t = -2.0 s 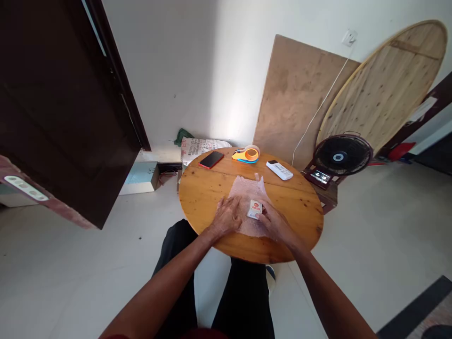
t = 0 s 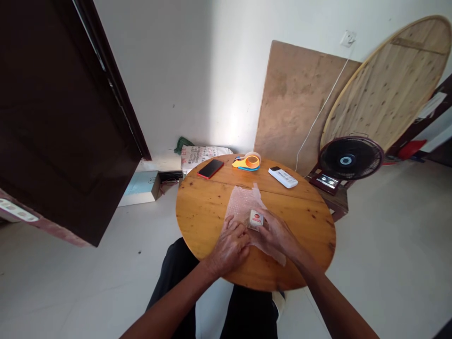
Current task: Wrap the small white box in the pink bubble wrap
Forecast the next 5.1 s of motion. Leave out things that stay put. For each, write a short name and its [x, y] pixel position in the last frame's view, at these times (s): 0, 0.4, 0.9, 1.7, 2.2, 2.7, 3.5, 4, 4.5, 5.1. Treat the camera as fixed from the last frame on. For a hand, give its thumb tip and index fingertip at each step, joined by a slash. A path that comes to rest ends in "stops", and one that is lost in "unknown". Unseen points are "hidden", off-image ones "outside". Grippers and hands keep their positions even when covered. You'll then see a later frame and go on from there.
small white box with red logo: [256, 219] [256, 220] [257, 220] [257, 230] [254, 234] stops
pink bubble wrap sheet: [251, 218] [249, 215] [251, 211] [253, 220] [252, 223] [257, 224] [253, 228] [247, 234] [247, 229] [254, 225]
left hand: [246, 243]/[250, 247] [248, 235]/[254, 234] [254, 223]/[257, 222] [253, 232]/[256, 232] [254, 230]/[253, 229] [252, 227]/[253, 225] [239, 238]/[244, 237] [229, 258]/[236, 262] [237, 252]/[238, 256] [248, 229]/[248, 227]
right hand: [259, 226]/[253, 212] [262, 225]/[257, 208] [266, 222]/[258, 211] [263, 233]/[268, 241] [263, 230]/[266, 236] [271, 230]/[273, 234] [271, 222]/[264, 225] [256, 241]/[250, 226] [256, 242]/[253, 221] [267, 231]/[269, 239]

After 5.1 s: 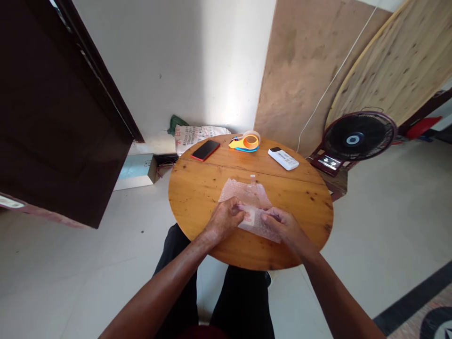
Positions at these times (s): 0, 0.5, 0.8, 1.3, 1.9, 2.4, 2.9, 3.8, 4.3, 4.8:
small white box with red logo: [249, 217] [249, 217] [245, 216] [238, 215] hidden hidden hidden hidden hidden hidden
pink bubble wrap sheet: [249, 208] [247, 206] [242, 203] [239, 204] [236, 205] [238, 204] [242, 207] [252, 206] [259, 211] [260, 210]
left hand: [243, 213]/[243, 210] [243, 212]/[241, 210] [243, 211]/[240, 208] [226, 207]/[220, 204] [225, 212]/[220, 215] [228, 209]/[226, 210] [237, 208]/[235, 210] [245, 221]/[250, 224] stops
right hand: [263, 214]/[265, 222] [263, 213]/[265, 209] [252, 223]/[247, 216] [252, 221]/[242, 214] [250, 222]/[240, 218] [249, 222]/[237, 217] [248, 221]/[241, 210] [249, 222]/[246, 197] [265, 226]/[262, 208] unknown

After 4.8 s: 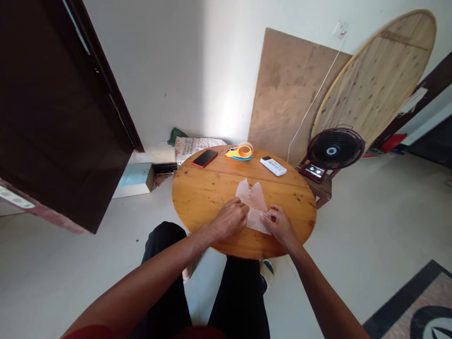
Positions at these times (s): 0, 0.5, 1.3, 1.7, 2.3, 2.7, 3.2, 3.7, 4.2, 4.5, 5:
pink bubble wrap sheet: [254, 206] [252, 204] [245, 201] [244, 201] [242, 201] [243, 203] [243, 202] [245, 203] [244, 202] [244, 200] [244, 205]
left hand: [244, 216]/[244, 219] [247, 219]/[248, 220] [243, 217]/[254, 198] [240, 216]/[248, 196] [243, 212]/[240, 213] [242, 213]/[240, 211] [243, 213]/[250, 208] [243, 213]/[247, 212] [244, 212]/[246, 213] [243, 213]/[247, 211] [241, 213]/[237, 196]

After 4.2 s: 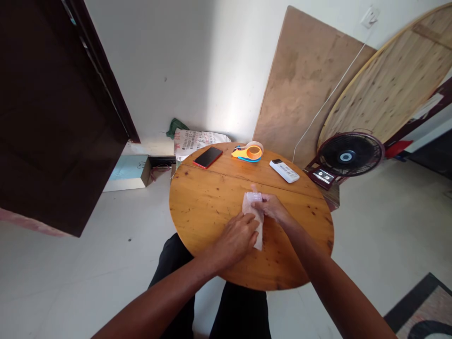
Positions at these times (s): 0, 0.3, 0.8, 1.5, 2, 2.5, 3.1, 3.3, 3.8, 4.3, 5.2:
pink bubble wrap sheet: [254, 217] [255, 215] [256, 223] [253, 236] [251, 243] [252, 241] [255, 244] [253, 241] [252, 233] [251, 234] [251, 238]
left hand: [256, 232]/[258, 233] [254, 232]/[259, 229] [252, 231]/[247, 210] [251, 232]/[251, 231] [241, 248]/[252, 237] [241, 247]/[254, 235] [251, 246]/[256, 237] [254, 241]/[256, 234] [256, 230]/[257, 221] [254, 232]/[255, 219] [255, 233]/[254, 228]
right hand: [251, 203]/[254, 204] [256, 202]/[258, 203] [260, 220]/[263, 222] [259, 239]/[252, 236] [257, 257]/[253, 243] [262, 249]/[254, 243] [264, 246]/[260, 241] [258, 252]/[260, 227] [257, 240]/[268, 221] [256, 241]/[255, 226] [249, 245]/[259, 225]

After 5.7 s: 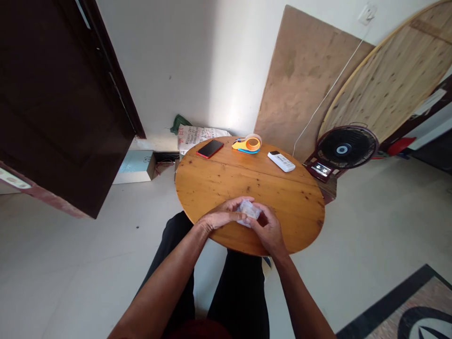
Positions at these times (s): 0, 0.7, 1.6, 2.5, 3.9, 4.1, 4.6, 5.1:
left hand: [249, 218]/[254, 201] [251, 204]/[255, 199] [251, 205]/[253, 197] [251, 201]/[252, 204] [248, 200]/[249, 193] stops
right hand: [249, 218]/[252, 205] [253, 208]/[250, 201] [256, 196]/[252, 197] [255, 205]/[248, 203] [255, 214]/[250, 202] [254, 216]/[256, 196] [253, 216]/[249, 201] [258, 198]/[255, 195]

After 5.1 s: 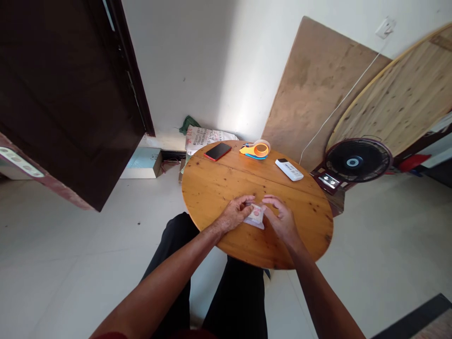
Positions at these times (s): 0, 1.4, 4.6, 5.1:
right hand: [265, 207]/[263, 202] [258, 220]/[256, 211] unknown

